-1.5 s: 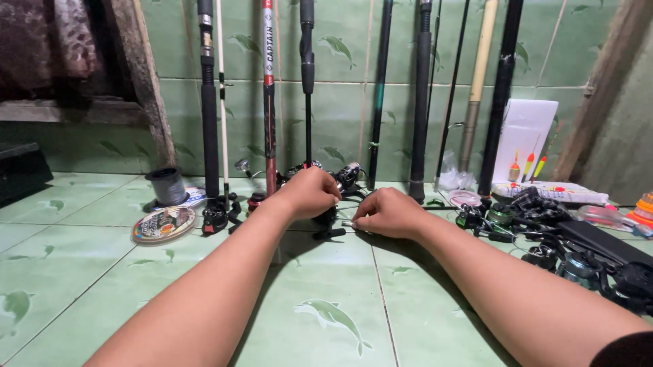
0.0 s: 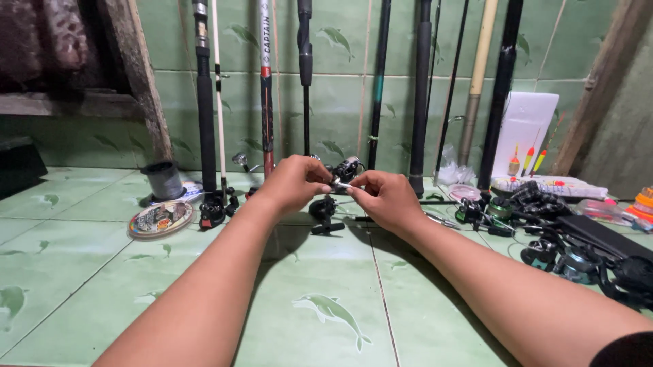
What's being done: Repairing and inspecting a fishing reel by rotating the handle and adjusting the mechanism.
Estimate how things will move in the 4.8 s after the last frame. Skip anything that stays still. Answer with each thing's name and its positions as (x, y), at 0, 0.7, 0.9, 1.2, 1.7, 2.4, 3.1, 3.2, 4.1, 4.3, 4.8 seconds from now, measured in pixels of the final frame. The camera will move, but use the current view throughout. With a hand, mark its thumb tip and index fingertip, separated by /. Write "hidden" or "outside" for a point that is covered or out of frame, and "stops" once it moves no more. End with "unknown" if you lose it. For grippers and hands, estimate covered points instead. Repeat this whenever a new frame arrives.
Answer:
black spinning reel body: (323, 210) (323, 210) (323, 210) (323, 210) (323, 210) (329, 217) (326, 199) (325, 193) (328, 176) stops
small metal screwdriver: (342, 186) hidden hidden hidden hidden (358, 216) (370, 171) (367, 173) (376, 174) (376, 167) (365, 186)
left hand: (330, 189)/(331, 182) (211, 185)/(213, 190) (208, 194)/(209, 196) (207, 190)/(214, 193) (254, 179)/(255, 180) (338, 213)/(328, 206) (338, 193)/(336, 178) (337, 191)/(336, 176) (343, 181)/(331, 170) stops
right hand: (354, 189)/(350, 184) (240, 202)/(237, 204) (227, 212)/(234, 211) (230, 209)/(229, 208) (290, 178)/(291, 180) (371, 219)/(370, 217) (380, 177)/(378, 175) (376, 179)/(376, 175) (384, 181)/(380, 175) (386, 176)/(380, 165) (372, 190)/(372, 187)

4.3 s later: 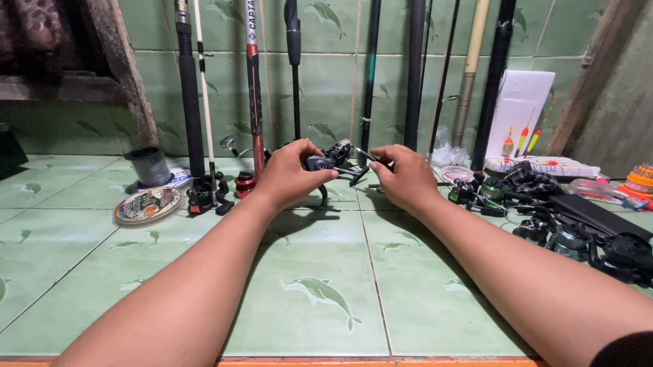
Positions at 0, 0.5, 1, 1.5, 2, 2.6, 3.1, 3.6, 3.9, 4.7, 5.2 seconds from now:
black spinning reel body: (318, 165) (317, 165) (319, 164) (328, 158) (321, 151) (325, 155) (328, 154) (332, 155) (333, 154) (336, 154) (339, 154)
small metal screwdriver: (366, 155) (356, 174) (359, 164) (356, 159) (350, 200) (362, 150) (359, 153) (360, 150) stops
left hand: (332, 175)/(322, 158) (331, 170)/(319, 160) (333, 170)/(323, 158) (339, 170)/(333, 157) (338, 156)/(329, 153) (318, 138)/(325, 145) (309, 137)/(331, 143) (309, 125)/(334, 145) (327, 133)/(335, 147) (334, 135)/(335, 140) (342, 135)/(337, 141)
right hand: (377, 163)/(371, 153) (362, 178)/(363, 174) (367, 165)/(362, 150) (365, 162)/(361, 157) (365, 199)/(362, 193) (373, 160)/(373, 156) (369, 159)/(366, 157) (373, 155)/(368, 154) (371, 154)/(366, 154) (371, 152)/(361, 153) (361, 145)/(353, 161)

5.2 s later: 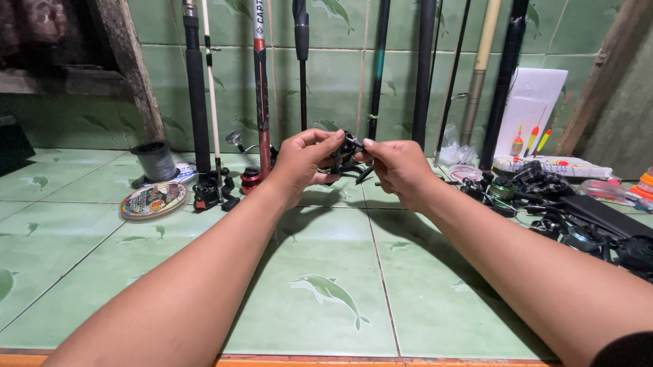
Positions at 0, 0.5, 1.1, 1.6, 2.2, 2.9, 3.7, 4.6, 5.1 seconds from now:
black spinning reel body: (344, 151) (344, 153) (344, 155) (346, 162) (347, 164) (344, 164) (343, 167) (338, 157) (322, 150)
small metal screwdriver: (360, 145) (359, 147) (357, 147) (368, 159) (367, 157) (362, 158) hidden hidden hidden
left hand: (347, 132)/(342, 138) (349, 131)/(343, 144) (349, 132)/(342, 145) (348, 142)/(342, 153) (350, 143)/(342, 153) (349, 143)/(343, 152) (369, 162)/(356, 155) (339, 135)/(337, 150) (304, 134)/(323, 139)
right hand: (366, 142)/(358, 159) (363, 148)/(359, 155) (363, 156)/(361, 148) (362, 165)/(366, 158) (371, 153)/(367, 161) (369, 154)/(364, 159) (367, 166)/(363, 161) (373, 189)/(369, 191) (384, 172)/(374, 177)

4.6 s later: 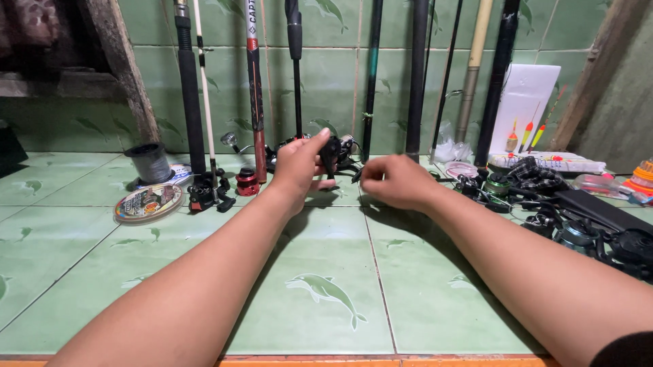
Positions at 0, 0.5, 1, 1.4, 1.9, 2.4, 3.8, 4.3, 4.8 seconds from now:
black spinning reel body: (330, 152) (314, 146) (323, 140) (327, 144) (330, 146) (333, 141) (338, 146) (339, 145) (339, 140)
small metal screwdriver: hidden hidden (381, 123) (358, 145) (357, 148) (354, 148) (353, 152) (355, 153) (355, 147)
left hand: (330, 130)/(329, 146) (295, 131)/(316, 135) (318, 129)/(319, 130) (324, 134)/(320, 128) (337, 141)/(326, 131) (343, 150)/(331, 127) (349, 156)/(342, 131) (346, 157)/(341, 132) (345, 153)/(339, 127)
right hand: (365, 184)/(361, 186) (376, 167)/(366, 172) (388, 137)/(377, 125) (356, 148)/(349, 136) (360, 152)/(350, 141) (356, 153)/(351, 148) (356, 151)/(357, 163) (360, 155)/(354, 144) (358, 155)/(356, 145)

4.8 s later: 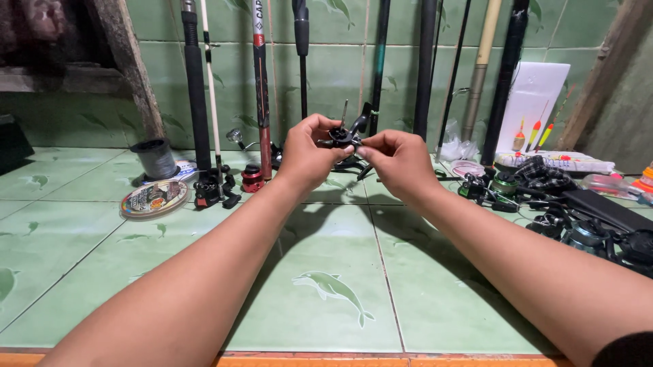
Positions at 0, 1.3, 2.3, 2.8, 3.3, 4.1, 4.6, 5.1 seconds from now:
left hand: (350, 151)/(343, 124) (346, 151)/(340, 127) (350, 159)/(342, 134) (349, 160)/(342, 134) (347, 158)/(340, 133) (355, 163)/(353, 137) (357, 163)/(351, 135) (357, 157)/(349, 139)
right hand: (363, 152)/(360, 142) (357, 152)/(358, 148) (361, 155)/(359, 154) (365, 156)/(360, 157) (358, 160)/(358, 151) (360, 153)/(354, 154) (363, 155)/(361, 155) (361, 156)/(365, 158)

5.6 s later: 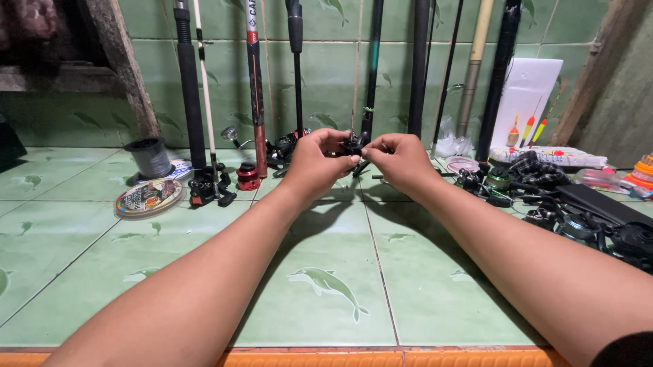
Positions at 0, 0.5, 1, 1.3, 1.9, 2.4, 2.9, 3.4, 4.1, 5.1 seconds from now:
black spinning reel body: (353, 146) (350, 146) (339, 161) (332, 169) (331, 182) (330, 183) (331, 187) (336, 190) stops
left hand: (358, 159)/(353, 135) (357, 154)/(350, 134) (341, 154)/(335, 146) (329, 165)/(322, 158) (325, 175)/(319, 168) (324, 177)/(317, 167) (320, 177)/(321, 171) (324, 183)/(325, 187) (338, 167)/(338, 177) (344, 168)/(343, 172)
right hand: (367, 151)/(365, 151) (364, 158)/(363, 159) (377, 150)/(375, 150) (385, 153)/(380, 153) (367, 187)/(353, 182) (371, 187)/(351, 194) (393, 194)/(384, 182) (379, 198)/(375, 192) (370, 190)/(372, 191) (368, 198)/(365, 190)

